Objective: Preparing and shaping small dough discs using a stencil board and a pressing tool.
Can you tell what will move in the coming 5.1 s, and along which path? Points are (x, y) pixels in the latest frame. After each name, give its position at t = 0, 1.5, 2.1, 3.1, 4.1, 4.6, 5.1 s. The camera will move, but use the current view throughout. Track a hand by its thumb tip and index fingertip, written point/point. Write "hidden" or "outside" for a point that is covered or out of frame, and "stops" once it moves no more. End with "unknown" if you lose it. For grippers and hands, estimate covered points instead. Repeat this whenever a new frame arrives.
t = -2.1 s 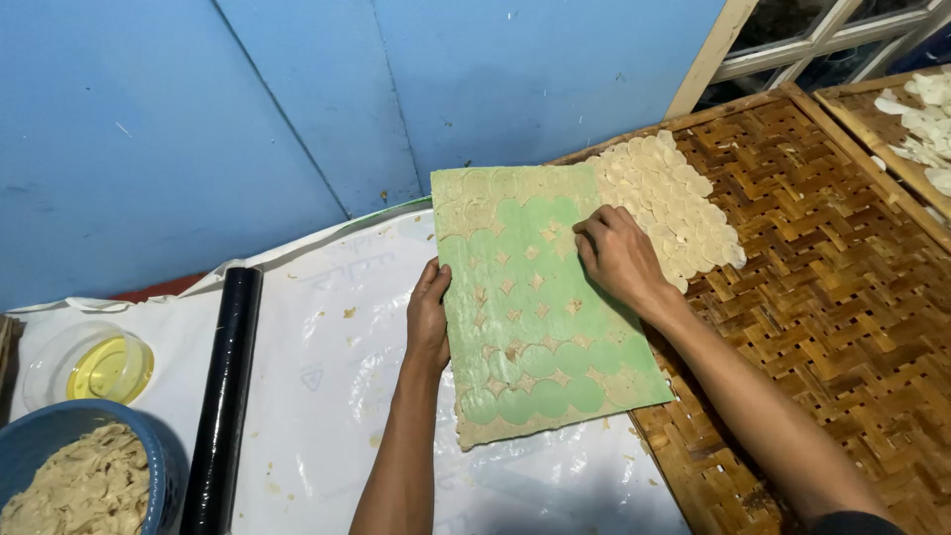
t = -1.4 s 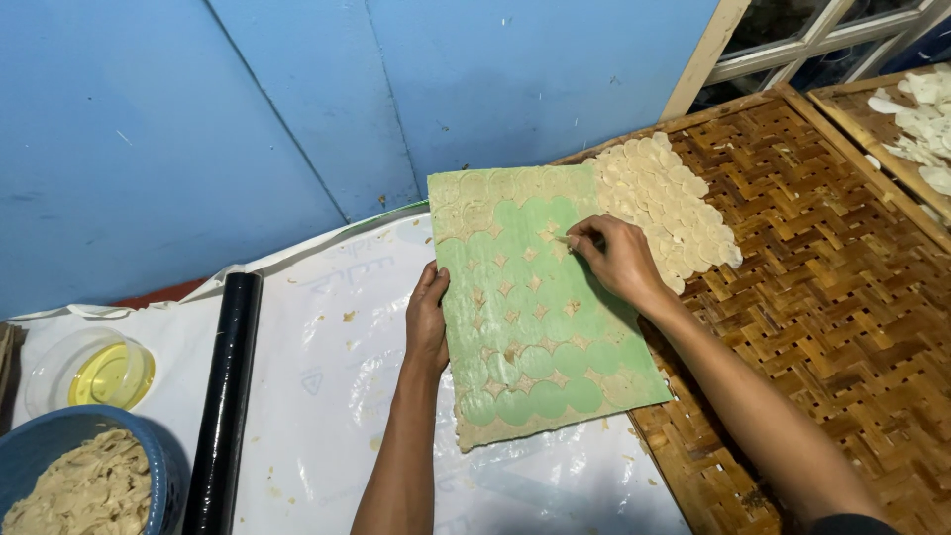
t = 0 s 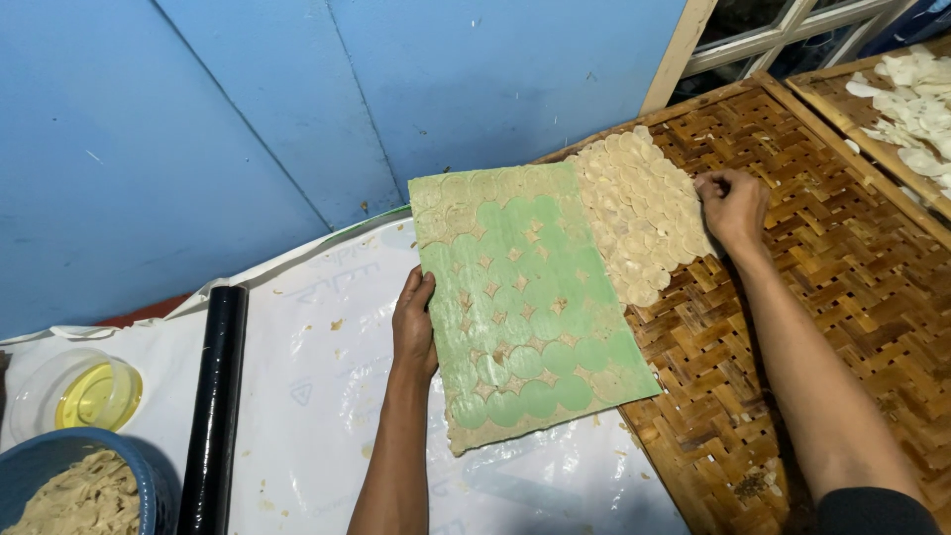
small dough disc: hidden (578, 246) (578, 244) (709, 195) stops
right hand: (698, 185)/(702, 180) (583, 246)/(584, 237) (582, 243)/(583, 237) (719, 198)/(719, 192) (715, 196)/(714, 193) (719, 195)/(718, 195) (731, 193)/(724, 162)

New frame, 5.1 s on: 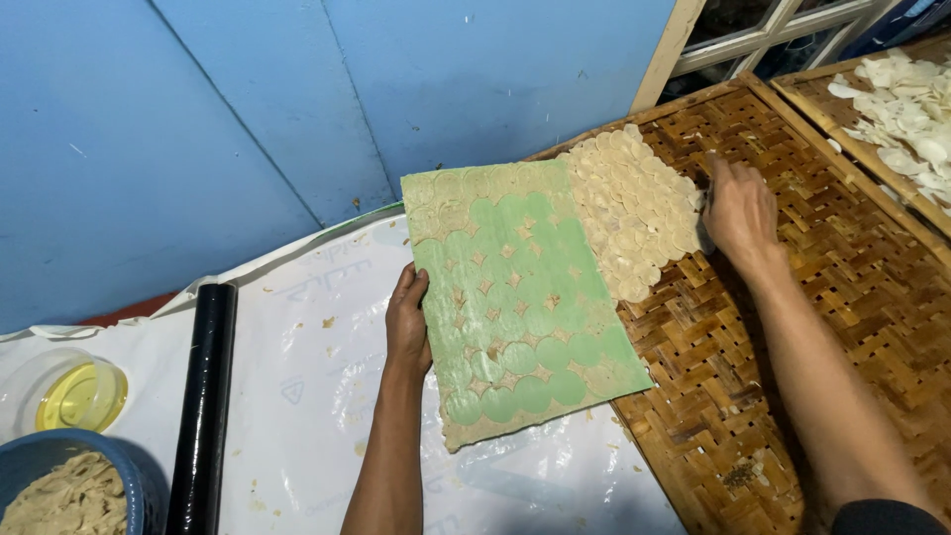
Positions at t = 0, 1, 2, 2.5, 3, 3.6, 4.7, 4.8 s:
small dough disc: (565, 210) (560, 209) (564, 205) (565, 187) (660, 177) (701, 223) (709, 216) (712, 215)
right hand: (719, 190)/(713, 159) (564, 217)/(563, 210) (569, 204)/(572, 206) (578, 184)/(578, 178) (663, 170)/(649, 172) (704, 225)/(705, 214) (718, 201)/(716, 202) (725, 199)/(720, 198)

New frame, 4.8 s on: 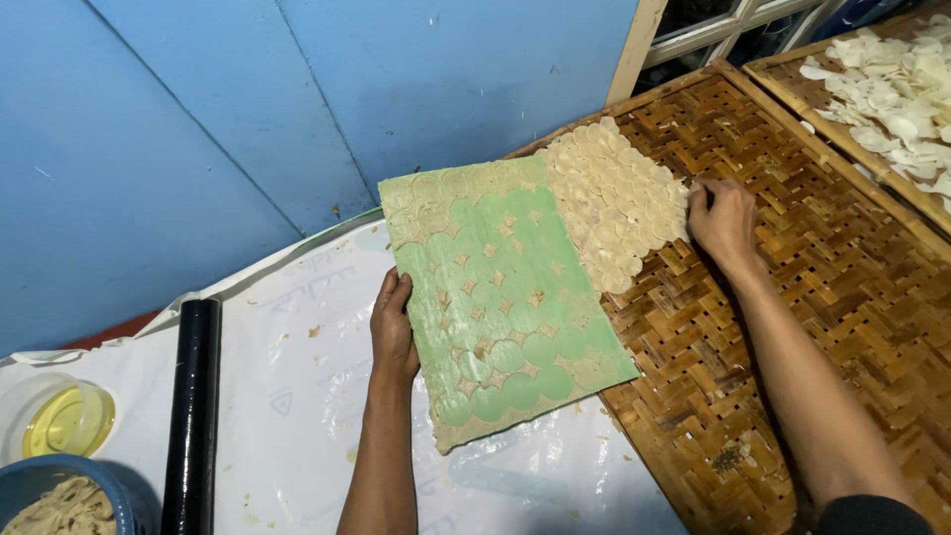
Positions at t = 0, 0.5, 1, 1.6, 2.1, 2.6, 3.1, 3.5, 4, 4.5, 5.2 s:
green stencil board: (498, 297) (497, 285) (572, 264) (571, 269) stops
small dough disc: hidden hidden (513, 197) (513, 197) (508, 197) (510, 198) (513, 209) (686, 185) (692, 203) stops
left hand: (405, 276)/(413, 257) (405, 272)/(409, 252) (480, 244)/(490, 242) (477, 247)/(489, 252) stops
right hand: (696, 187)/(692, 187) (702, 191)/(706, 185) (624, 210)/(618, 198) (529, 212)/(527, 195) (514, 199)/(512, 187) (515, 200)/(516, 192) (519, 215)/(519, 202) (691, 192)/(693, 183) (702, 208)/(702, 203) (699, 202)/(701, 199) (485, 219)/(490, 199)

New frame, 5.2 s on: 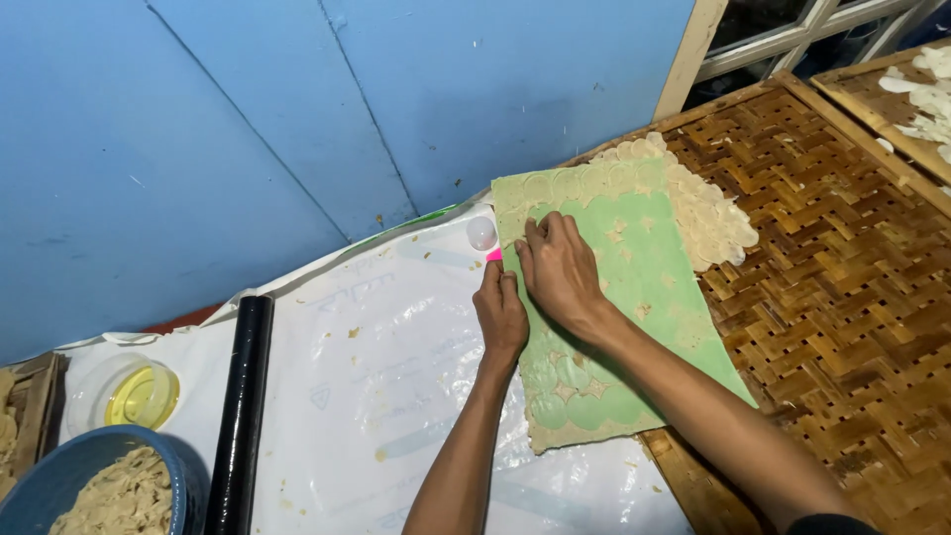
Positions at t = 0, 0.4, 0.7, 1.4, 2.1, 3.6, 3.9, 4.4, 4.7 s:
small dough disc: (516, 233) (516, 236) (512, 241) (513, 238) (679, 259) (763, 249) hidden hidden hidden
right hand: (521, 244)/(528, 224) (522, 236)/(526, 233) (515, 240)/(525, 229) (515, 241)/(518, 229) (685, 257)/(690, 244) (769, 248)/(789, 227) (747, 238)/(761, 223) (537, 223)/(537, 201) (517, 222)/(523, 196)

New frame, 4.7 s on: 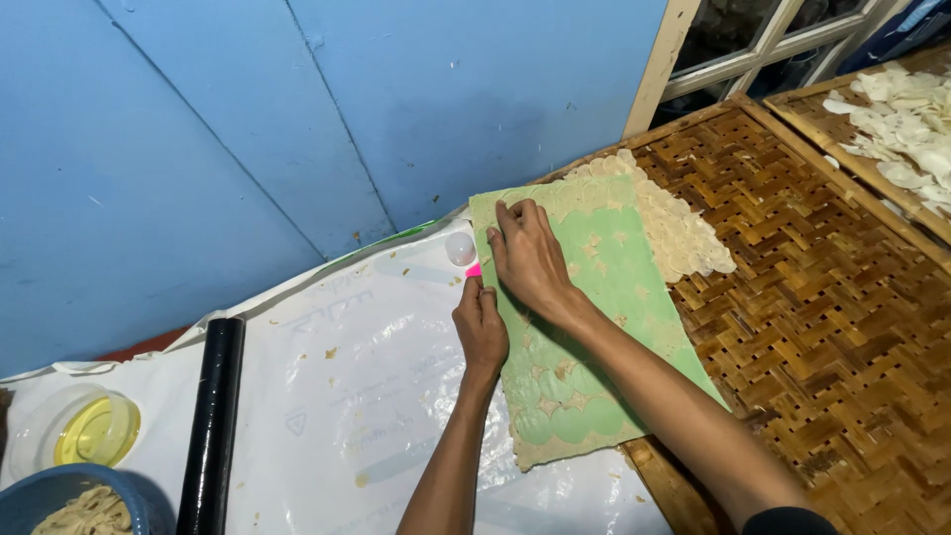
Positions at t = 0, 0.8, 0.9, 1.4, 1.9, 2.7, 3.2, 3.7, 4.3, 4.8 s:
small dough disc: (487, 215) (493, 211) (494, 211) (487, 214) (560, 193) (653, 169) (642, 156) (643, 153) (646, 144) (646, 144)
right hand: (493, 232)/(498, 207) (490, 220)/(502, 208) (490, 220)/(496, 213) (492, 221)/(491, 214) (546, 206)/(547, 194) (674, 168)/(667, 163) (652, 151)/(653, 145) (655, 150)/(654, 147) (581, 177)/(576, 166) (527, 211)/(521, 200)

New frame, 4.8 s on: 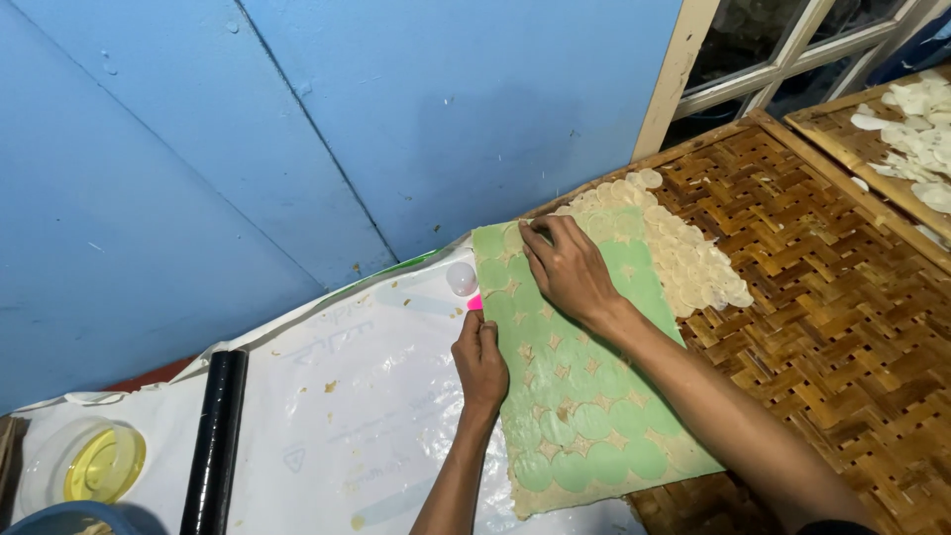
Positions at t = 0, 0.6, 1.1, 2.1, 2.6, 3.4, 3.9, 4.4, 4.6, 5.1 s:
small dough disc: (517, 236) (520, 235) (519, 235) (567, 230) (661, 206) (661, 190) stops
right hand: (528, 244)/(522, 231) (526, 236)/(527, 232) (518, 245)/(522, 232) (581, 229)/(577, 220) (670, 213)/(668, 207) (667, 182)/(668, 179) (589, 220)/(584, 211) (559, 235)/(555, 228) stops

